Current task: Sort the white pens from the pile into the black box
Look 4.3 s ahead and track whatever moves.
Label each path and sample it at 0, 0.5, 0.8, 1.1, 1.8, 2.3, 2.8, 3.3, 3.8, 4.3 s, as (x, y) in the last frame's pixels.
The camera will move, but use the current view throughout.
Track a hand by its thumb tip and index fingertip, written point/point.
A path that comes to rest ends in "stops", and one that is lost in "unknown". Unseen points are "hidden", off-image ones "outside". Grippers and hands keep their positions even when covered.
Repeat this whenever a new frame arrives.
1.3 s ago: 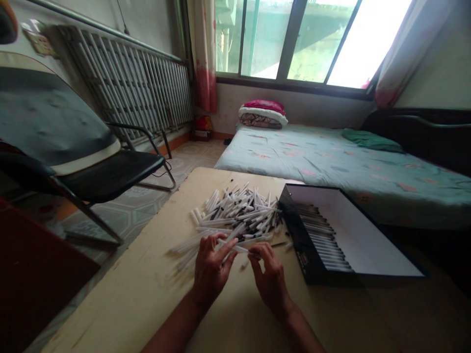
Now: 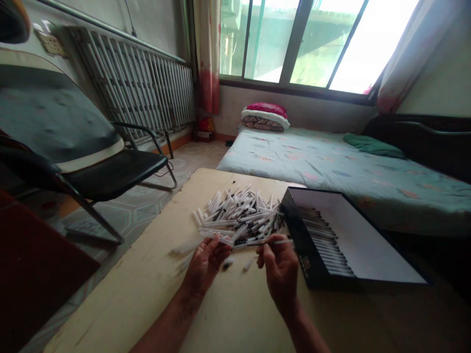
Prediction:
white pen barrel: (217, 238) (217, 238) (217, 238) (217, 239) (217, 238) (222, 240) (225, 242) stops
thin ink refill: (271, 243) (260, 252) (254, 251) hidden hidden hidden hidden hidden hidden hidden
small black pen tip: (227, 265) (227, 265) (227, 265) (227, 265) (227, 263) (246, 253) (246, 253) (247, 254) hidden hidden
left hand: (220, 239)/(218, 238) (219, 240)/(218, 238) (220, 239)/(218, 238) (215, 239)/(216, 236) (220, 238)/(217, 236) (227, 242)/(224, 240) (231, 245)/(227, 242) stops
right hand: (266, 245)/(265, 246) (254, 253)/(253, 252) (248, 253)/(245, 252) (242, 257)/(236, 257) (235, 271)/(228, 274) (249, 257)/(247, 254) (247, 256)/(246, 252) (247, 257)/(244, 256) (249, 257)/(246, 265) (250, 258)/(245, 267)

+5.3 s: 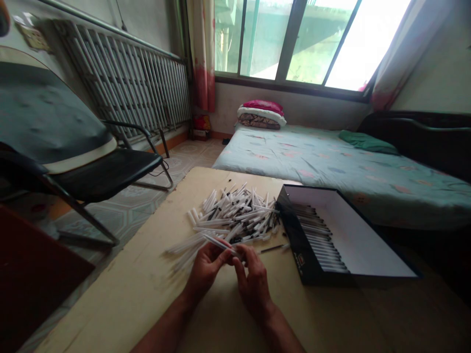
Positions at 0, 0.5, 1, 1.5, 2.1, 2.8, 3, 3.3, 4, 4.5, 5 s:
white pen barrel: (224, 246) (254, 234) (240, 241) (221, 251) (222, 255) (222, 253) (243, 237) (310, 211) (313, 220) hidden hidden
translucent pen cap: hidden (223, 246) (209, 236) (209, 235) (214, 242) (216, 242) (237, 223) (300, 200) hidden hidden hidden
left hand: (232, 252)/(230, 248) (225, 261)/(228, 258) (214, 238)/(213, 236) (210, 234)/(208, 228) (214, 237)/(216, 234) (215, 237)/(218, 230) (210, 237)/(208, 224) (207, 237)/(204, 225) (206, 237)/(205, 228) (206, 237)/(206, 230) (211, 239)/(211, 233)
right hand: (239, 259)/(234, 251) (256, 249)/(253, 245) (247, 258)/(241, 254) (232, 268)/(227, 271) (229, 267)/(225, 274) (229, 259)/(222, 273) (252, 248)/(242, 255) (320, 222)/(316, 220) (322, 224)/(320, 226) (251, 243)/(244, 238) (238, 238)/(231, 238)

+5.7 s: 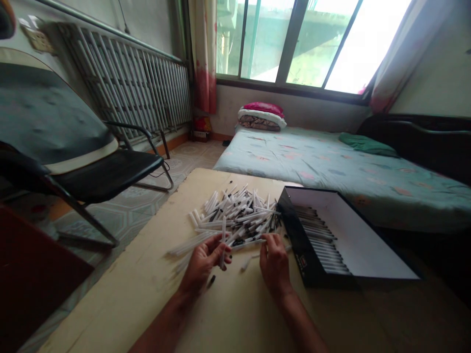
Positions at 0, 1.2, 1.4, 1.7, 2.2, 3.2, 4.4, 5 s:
white pen barrel: (223, 243) (215, 239) (214, 239) (214, 239) (215, 239) (223, 242) (225, 245) (225, 246)
thin ink refill: (271, 245) (262, 256) (257, 255) (251, 254) hidden hidden hidden hidden
small black pen tip: hidden (227, 256) (227, 256) (227, 256) (227, 256) (244, 252) (247, 254) hidden
left hand: (228, 245)/(227, 236) (215, 242)/(214, 237) (216, 242)/(215, 238) (215, 242)/(215, 237) (211, 241)/(212, 236) (225, 244)/(223, 242) (227, 246)/(226, 243) (228, 247)/(227, 244)
right hand: (265, 246)/(258, 239) (265, 262)/(263, 256) (259, 262)/(258, 255) (252, 260)/(250, 256) (239, 257)/(231, 260) (245, 258)/(244, 252) (248, 259)/(244, 263) (249, 258)/(245, 269)

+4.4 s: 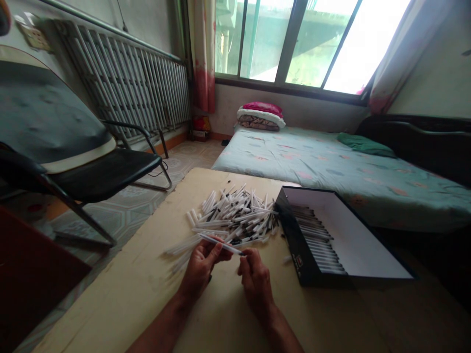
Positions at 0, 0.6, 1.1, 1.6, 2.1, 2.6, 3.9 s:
white pen barrel: (222, 244) (222, 245) (223, 246) (223, 246) (224, 247) (231, 247) (227, 248)
left hand: (223, 246)/(222, 243) (225, 246)/(224, 244) (225, 247)/(223, 244) (226, 248)/(224, 244) (226, 248)/(225, 246) (237, 256)/(236, 246) (215, 237)/(215, 233)
right hand: (244, 259)/(240, 262) (246, 258)/(242, 268) (245, 258)/(241, 263) (246, 258)/(241, 267) (245, 258)/(241, 271) (247, 258)/(241, 247) (239, 265)/(234, 267)

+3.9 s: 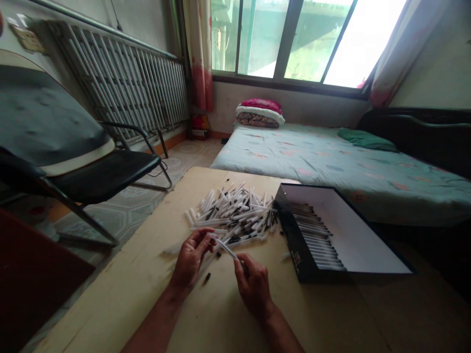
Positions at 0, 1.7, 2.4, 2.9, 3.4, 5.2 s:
white pen barrel: (224, 246) (225, 252) (317, 213) (311, 223) hidden hidden
translucent pen cap: (210, 234) (220, 243) (308, 205) hidden hidden hidden
right hand: (236, 263)/(232, 265) (231, 259)/(223, 272) (326, 224)/(324, 224) (319, 228)/(314, 231) unknown

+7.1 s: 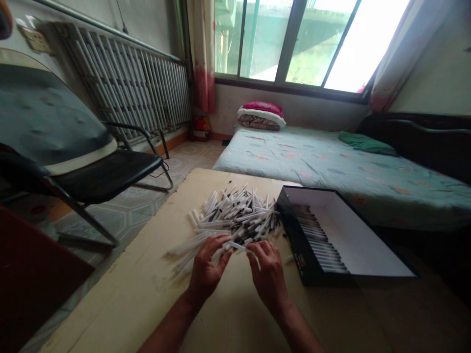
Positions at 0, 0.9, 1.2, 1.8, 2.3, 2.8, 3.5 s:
white pen barrel: (237, 246) (213, 242) (212, 237) (207, 235) (222, 245) (214, 240) (215, 241)
thin ink refill: hidden (269, 229) (271, 237) (242, 250) (241, 256) hidden hidden
small black pen tip: hidden hidden hidden hidden hidden (224, 256) (243, 251)
left hand: (230, 253)/(231, 240) (227, 248)/(228, 246) (221, 241)/(221, 240) (207, 235)/(207, 235) (228, 250)/(229, 246) (211, 240)/(212, 236) (224, 243)/(223, 241)
right hand: (251, 254)/(245, 249) (266, 230)/(268, 230) (272, 237)/(270, 236) (262, 266)/(257, 259) (251, 265)/(246, 254) (232, 261)/(224, 261) (244, 253)/(246, 249)

